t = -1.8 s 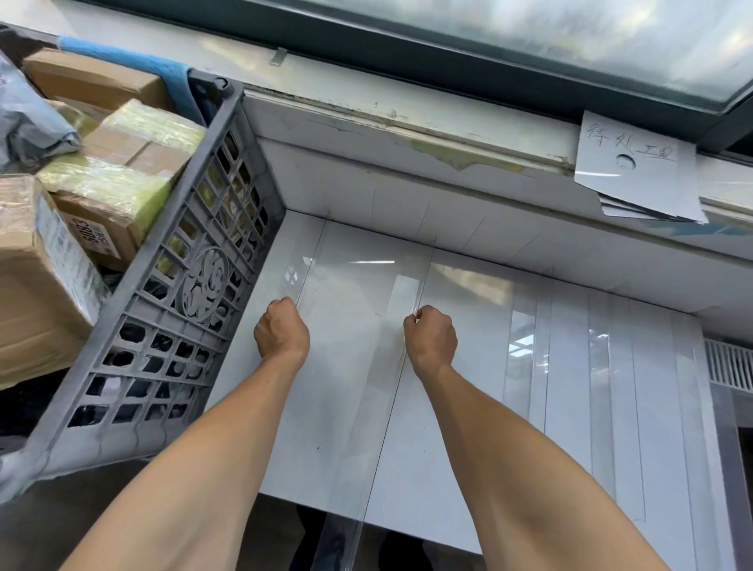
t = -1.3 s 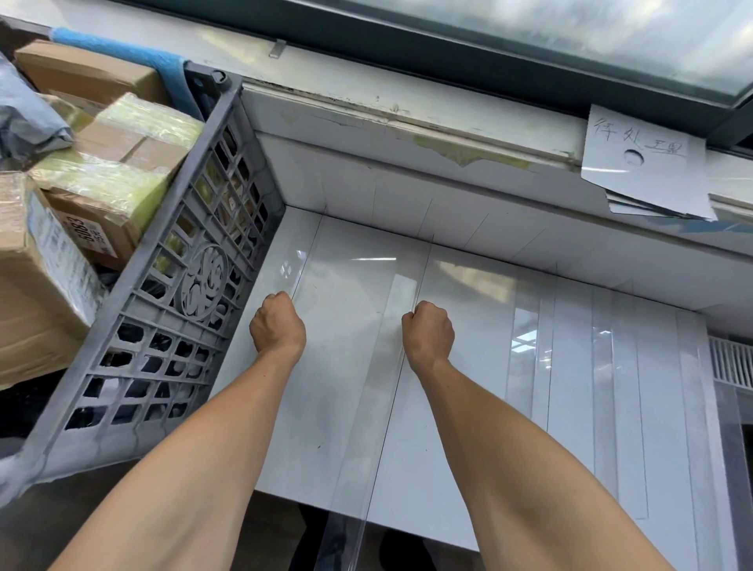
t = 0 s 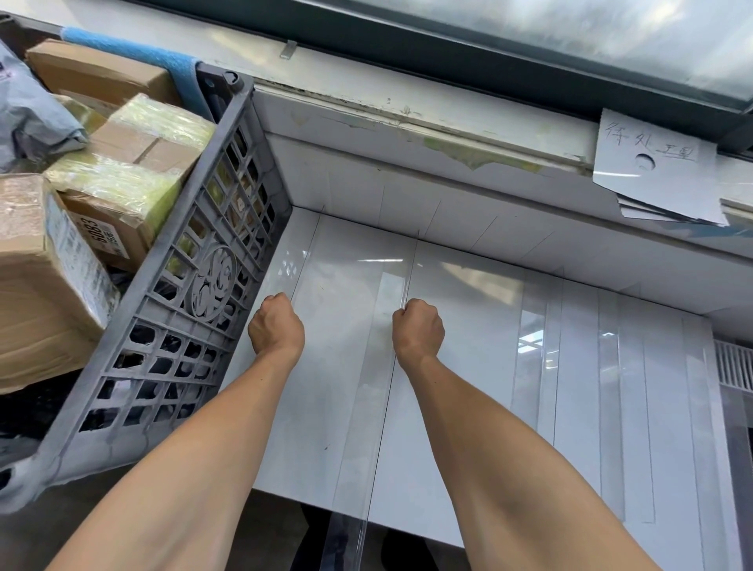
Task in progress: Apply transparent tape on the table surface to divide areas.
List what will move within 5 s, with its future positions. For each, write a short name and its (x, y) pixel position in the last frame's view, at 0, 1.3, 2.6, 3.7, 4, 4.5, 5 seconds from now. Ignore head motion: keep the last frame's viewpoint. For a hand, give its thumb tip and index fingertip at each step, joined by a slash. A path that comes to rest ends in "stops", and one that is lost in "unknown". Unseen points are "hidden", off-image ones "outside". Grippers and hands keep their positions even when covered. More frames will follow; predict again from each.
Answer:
clear plastic divider strip: (531, 377) (531, 377) (531, 377) (523, 384) (514, 379) (511, 380) (504, 377)
left hand: (274, 316)/(281, 309) (272, 311)/(279, 307) (432, 330)/(420, 320) (459, 355)/(448, 342) (451, 354)/(440, 341) (447, 355)/(436, 343) (447, 357)/(435, 345)
right hand: (412, 321)/(408, 326) (416, 322)/(411, 325) (496, 339)/(500, 341) (558, 405)/(556, 406) (547, 400)/(545, 403) (543, 396)/(542, 400) (532, 382)/(531, 392)

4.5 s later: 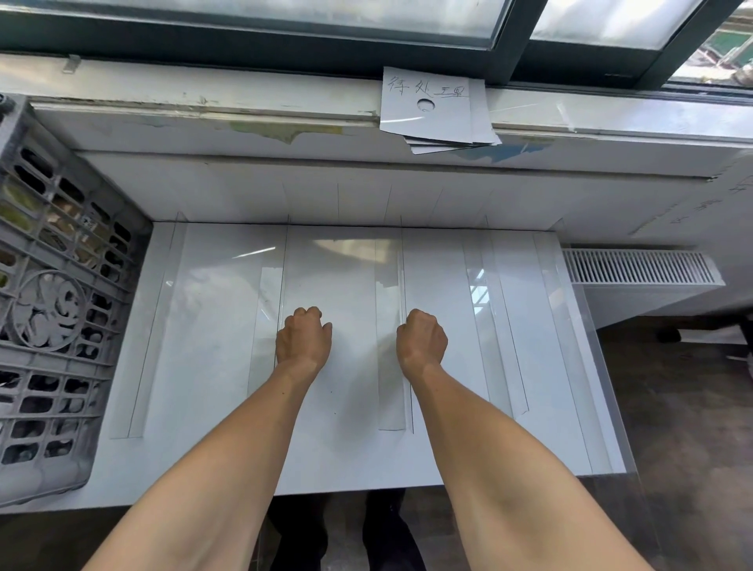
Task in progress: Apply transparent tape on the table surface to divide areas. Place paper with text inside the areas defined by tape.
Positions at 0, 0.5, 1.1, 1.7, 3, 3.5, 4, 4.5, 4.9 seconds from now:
white card marked 待处理: (427, 107) (427, 107) (427, 107) (427, 107) (309, 83) (159, 225) (207, 245) stops
left hand: (324, 321)/(315, 314) (325, 322)/(315, 315) (348, 249)/(337, 247) (377, 107)/(372, 127) (206, 35)/(242, 104) (84, 220)/(112, 255) (173, 258)/(182, 271) (193, 264)/(195, 271) (200, 261)/(200, 265)
right hand: (418, 333)/(412, 335) (406, 323)/(406, 332) (453, 252)/(461, 256) (486, 112)/(506, 110) (369, 75)/(370, 83) (218, 225)/(218, 216) (246, 264)/(244, 259) stops

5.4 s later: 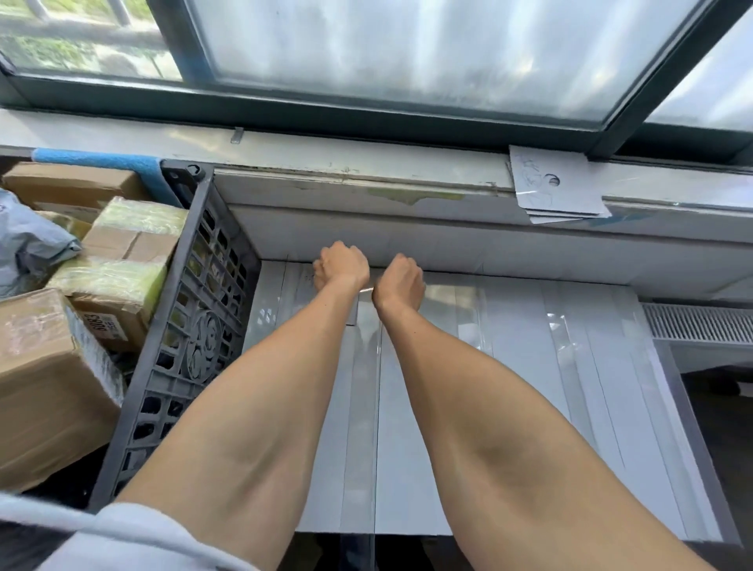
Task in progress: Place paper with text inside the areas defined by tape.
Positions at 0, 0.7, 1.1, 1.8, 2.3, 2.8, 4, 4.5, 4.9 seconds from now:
white card marked 已完成: (552, 180) (552, 180) (555, 178) (572, 172) (510, 201) (456, 287) (438, 298) (464, 301) (464, 301)
left hand: (345, 248)/(340, 254) (509, 187)/(514, 193) (521, 178)/(520, 173) (538, 167)/(528, 155) (493, 168)/(493, 152) (416, 281)/(418, 274) (414, 286)/(408, 286) (469, 212)/(467, 224) (526, 178)/(523, 161)
right hand: (405, 273)/(397, 266) (591, 206)/(584, 196) (603, 189)/(603, 181) (628, 179)/(634, 172) (561, 178)/(557, 180) (488, 273)/(493, 274) (465, 291)/(461, 295) (550, 267)/(543, 269) (650, 196)/(645, 184)

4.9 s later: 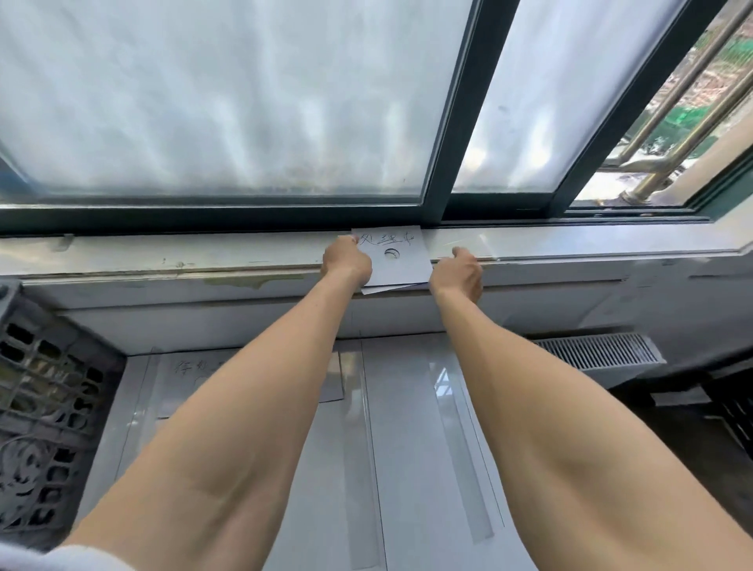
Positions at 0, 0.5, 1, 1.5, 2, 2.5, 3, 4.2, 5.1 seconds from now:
white card marked 处理中: (392, 254) (398, 254) (381, 281) (403, 355) (417, 368) (411, 364) (403, 368) stops
white card marked 异常: hidden hidden (397, 258) (397, 258) (397, 258) (397, 258) (423, 319) (412, 325) (423, 314)
left hand: (351, 256)/(353, 239) (362, 255)/(360, 235) (322, 255)/(323, 271) (352, 333)/(353, 350) (382, 357)/(389, 364) (385, 356)/(384, 359) (376, 330)/(372, 319) (383, 324)/(385, 320) (414, 303)/(406, 304)
right hand: (457, 261)/(458, 249) (429, 249)/(435, 247) (439, 248)/(426, 262) (457, 316)/(445, 334) (447, 339)/(442, 357) (428, 333)/(428, 352) (428, 308)/(412, 319) (419, 320)/(402, 318) (405, 334)/(400, 326)

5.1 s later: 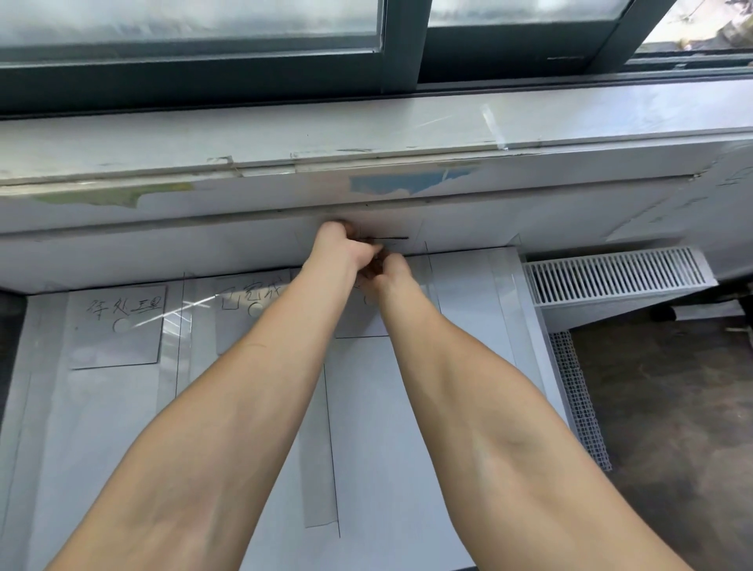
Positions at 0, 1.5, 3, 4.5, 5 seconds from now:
white card marked 处理中: (362, 310) (362, 310) (364, 299) (366, 295) (380, 290)
white card marked 异常: (379, 240) (459, 285) (473, 286) (482, 284) (471, 289)
left hand: (375, 220)/(362, 222) (410, 293)/(413, 276) (402, 317)/(400, 295) (383, 293)/(370, 281) (220, 320)/(205, 298)
right hand: (372, 260)/(365, 250) (509, 271)/(512, 264) (490, 304)/(471, 288) (454, 279)/(452, 272) (290, 307)/(295, 281)

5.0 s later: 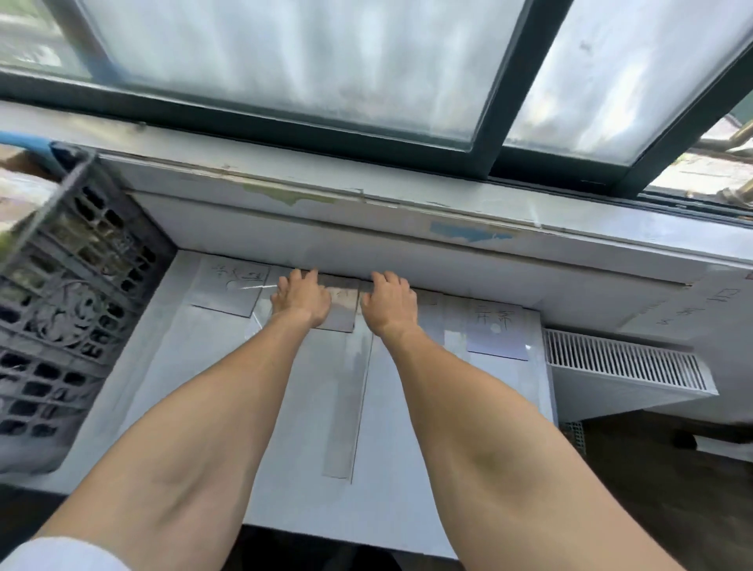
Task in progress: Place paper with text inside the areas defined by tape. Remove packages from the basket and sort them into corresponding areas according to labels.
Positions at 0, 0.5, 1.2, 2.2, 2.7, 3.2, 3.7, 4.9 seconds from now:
flat brown cardboard package with shipping label: hidden outside outside outside outside outside (86, 70) (227, 262)
left hand: (322, 287)/(313, 272) (130, 294)/(121, 276) outside outside outside outside outside (120, 242)/(130, 253)
right hand: (370, 291)/(375, 277) (169, 291)/(184, 268) outside outside outside outside (59, 11)/(103, 44) (238, 253)/(253, 257)

